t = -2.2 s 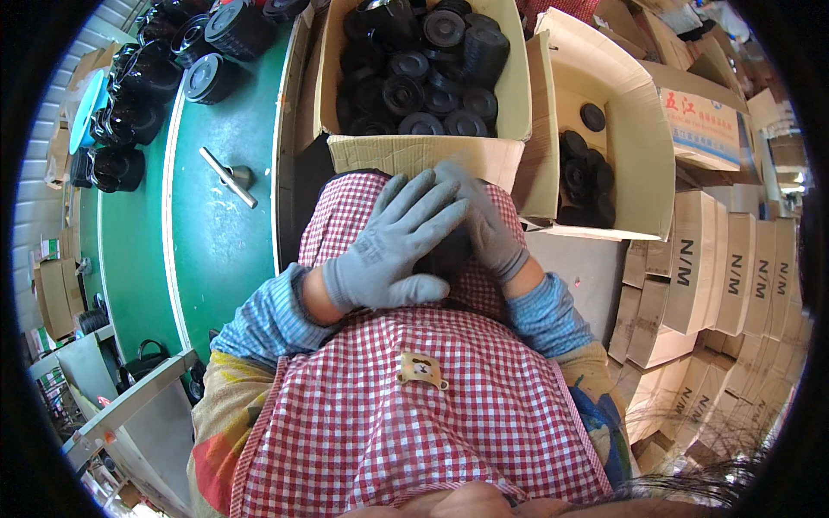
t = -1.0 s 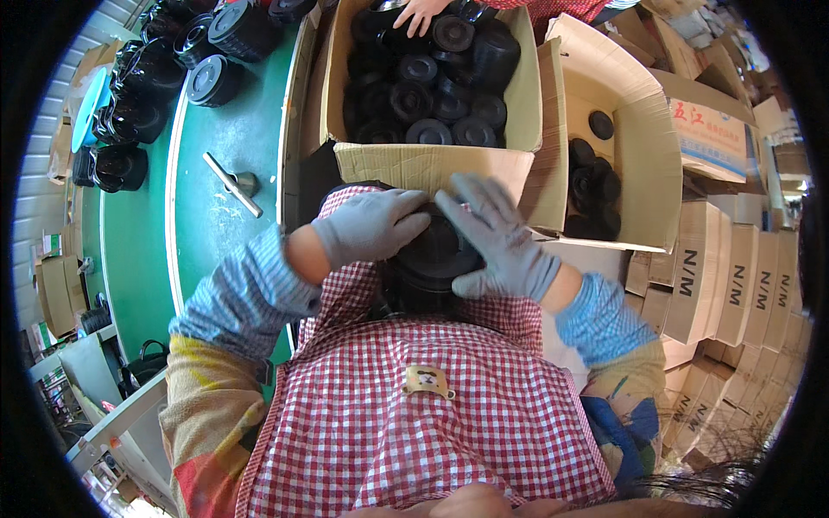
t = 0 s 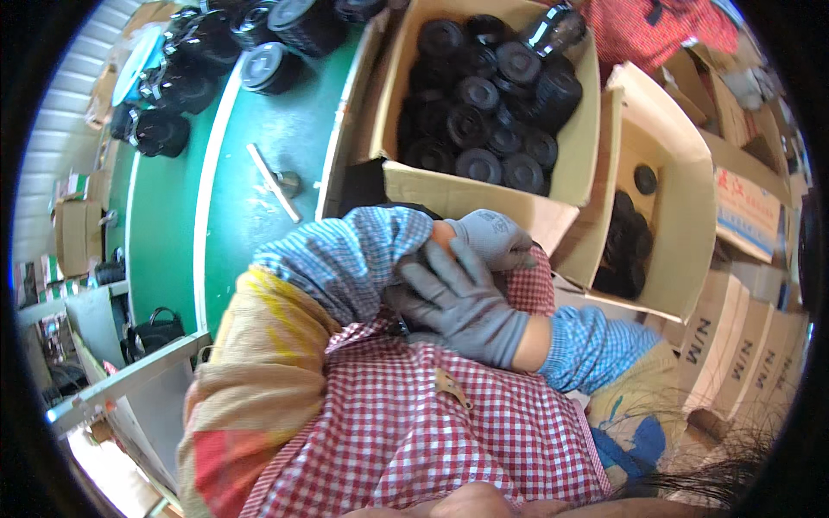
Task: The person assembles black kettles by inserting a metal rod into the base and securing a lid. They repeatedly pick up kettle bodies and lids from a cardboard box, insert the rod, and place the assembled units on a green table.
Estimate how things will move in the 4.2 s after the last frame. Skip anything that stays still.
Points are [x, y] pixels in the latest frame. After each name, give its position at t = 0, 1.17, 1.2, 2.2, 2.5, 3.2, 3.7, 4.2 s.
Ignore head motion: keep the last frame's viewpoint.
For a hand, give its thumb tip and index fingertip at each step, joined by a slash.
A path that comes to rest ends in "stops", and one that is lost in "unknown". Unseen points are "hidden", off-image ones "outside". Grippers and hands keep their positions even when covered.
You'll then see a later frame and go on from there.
metal T-handle socket wrench: [278, 183] [488, 272] [489, 273] [487, 279] [477, 276] [525, 252] [531, 188] [289, 176]
glossy black kettle: [453, 330] [453, 330] [453, 330] [453, 330] [453, 330] [453, 330] [369, 263] [174, 142]
left hand: [523, 263]/[513, 252] [467, 285]/[456, 266] [470, 289]/[459, 270] [474, 286]/[460, 271] [457, 236]/[444, 237] [392, 267]/[407, 260] [340, 291]/[326, 278] [182, 154]/[185, 151]
right hand: [409, 339]/[390, 297] [506, 269]/[492, 241] [506, 269]/[491, 241] [507, 286]/[474, 247] [508, 307]/[470, 238] [533, 279]/[537, 232] [526, 212]/[540, 165] [321, 188]/[301, 156]

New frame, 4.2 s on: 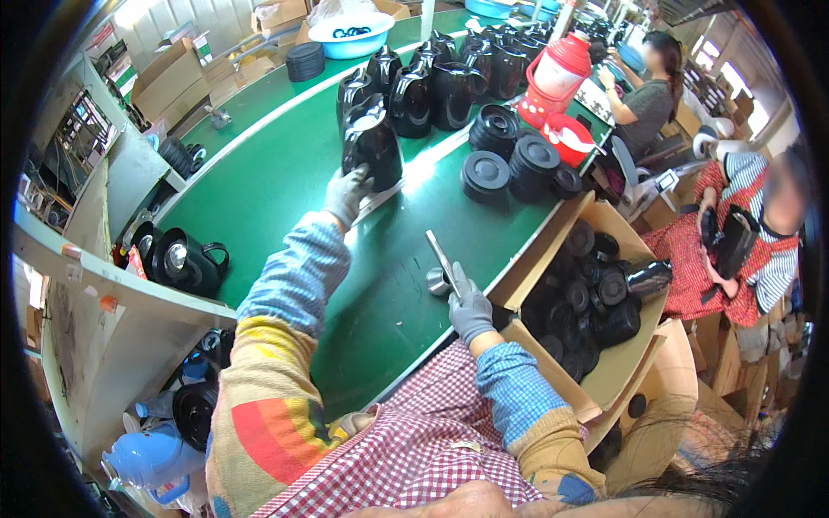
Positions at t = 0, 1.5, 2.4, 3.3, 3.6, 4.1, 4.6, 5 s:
glossy black kettle: [372, 149] [383, 124] stops
black kettle with silver liner: [189, 264] [284, 199] [508, 439] [513, 425] stops
stack of black lids, hollow side up: hidden hidden hidden hidden [544, 317] [491, 215] [423, 216] [455, 224]
stack of black lids, flat side up: hidden hidden hidden [540, 352] [539, 350] [542, 346] [588, 351] [547, 340]
left hand: [363, 163]/[361, 160] [285, 227]/[276, 212] [489, 424]/[497, 428] [546, 312]/[521, 299] [546, 317]/[530, 295] [497, 211]/[502, 209] [416, 207]/[410, 197] [512, 334]/[531, 305]
right hand: [452, 297]/[457, 261] [562, 396]/[569, 376] [534, 431]/[539, 405] [537, 350]/[550, 338] [533, 352]/[546, 338] [543, 343]/[546, 334] [612, 354]/[602, 344] [581, 326]/[552, 311]

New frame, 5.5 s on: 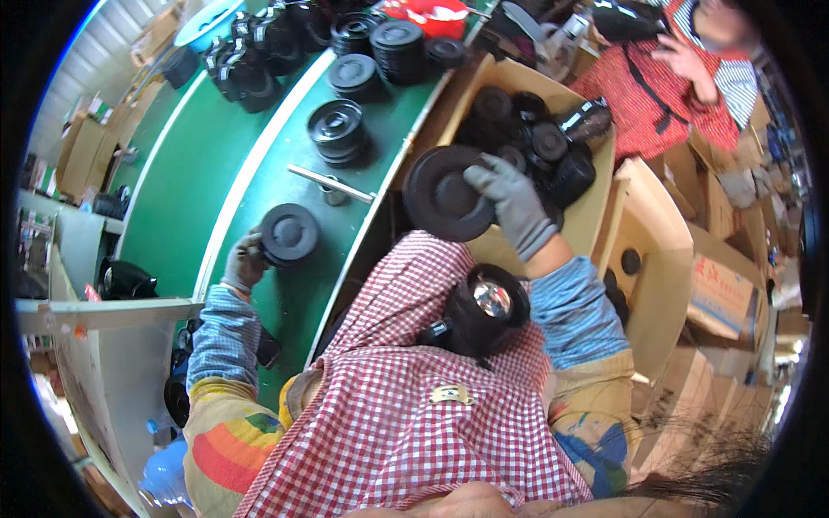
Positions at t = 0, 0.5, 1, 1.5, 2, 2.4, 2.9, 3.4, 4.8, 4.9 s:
black kettle with silver liner: [482, 312] [482, 312] [478, 320] [488, 339] [503, 346] [499, 362] stops
round black base lid: [451, 193] [513, 297] [521, 293] [556, 303] [556, 319] [523, 327] [502, 338] [506, 337] hidden hidden
left hand: [256, 239]/[268, 229] [414, 229]/[432, 206] [495, 275]/[499, 262] [456, 376]/[461, 360] [462, 369]/[492, 341] [485, 274]/[503, 249] [497, 314]/[508, 316] [501, 322]/[511, 318] [528, 293]/[520, 285] [537, 308]/[532, 294]
right hand: [470, 167]/[461, 160] [530, 273]/[523, 257] [519, 316]/[529, 283] [577, 327]/[568, 294] [568, 348]/[569, 312] [542, 364]/[537, 322] [516, 339]/[515, 338] [522, 336]/[512, 337] [455, 362]/[446, 313] [454, 361]/[449, 310]

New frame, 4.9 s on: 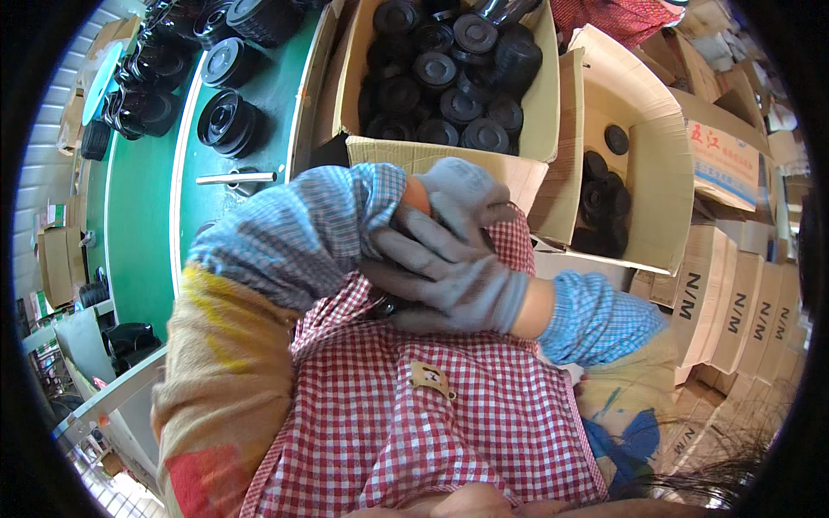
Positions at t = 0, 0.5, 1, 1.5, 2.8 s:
metal T-handle socket wrench: [240, 180] [240, 180] [240, 180] [240, 180] [453, 237]
left hand: [498, 228]/[491, 211] [481, 221]/[488, 213] [494, 227]/[481, 223] [497, 222]/[481, 216] [426, 233]/[421, 211]
right hand: [401, 327]/[368, 274] [477, 280]/[448, 224] [421, 304]/[383, 279] [401, 319]/[366, 282] [487, 254]/[466, 204]

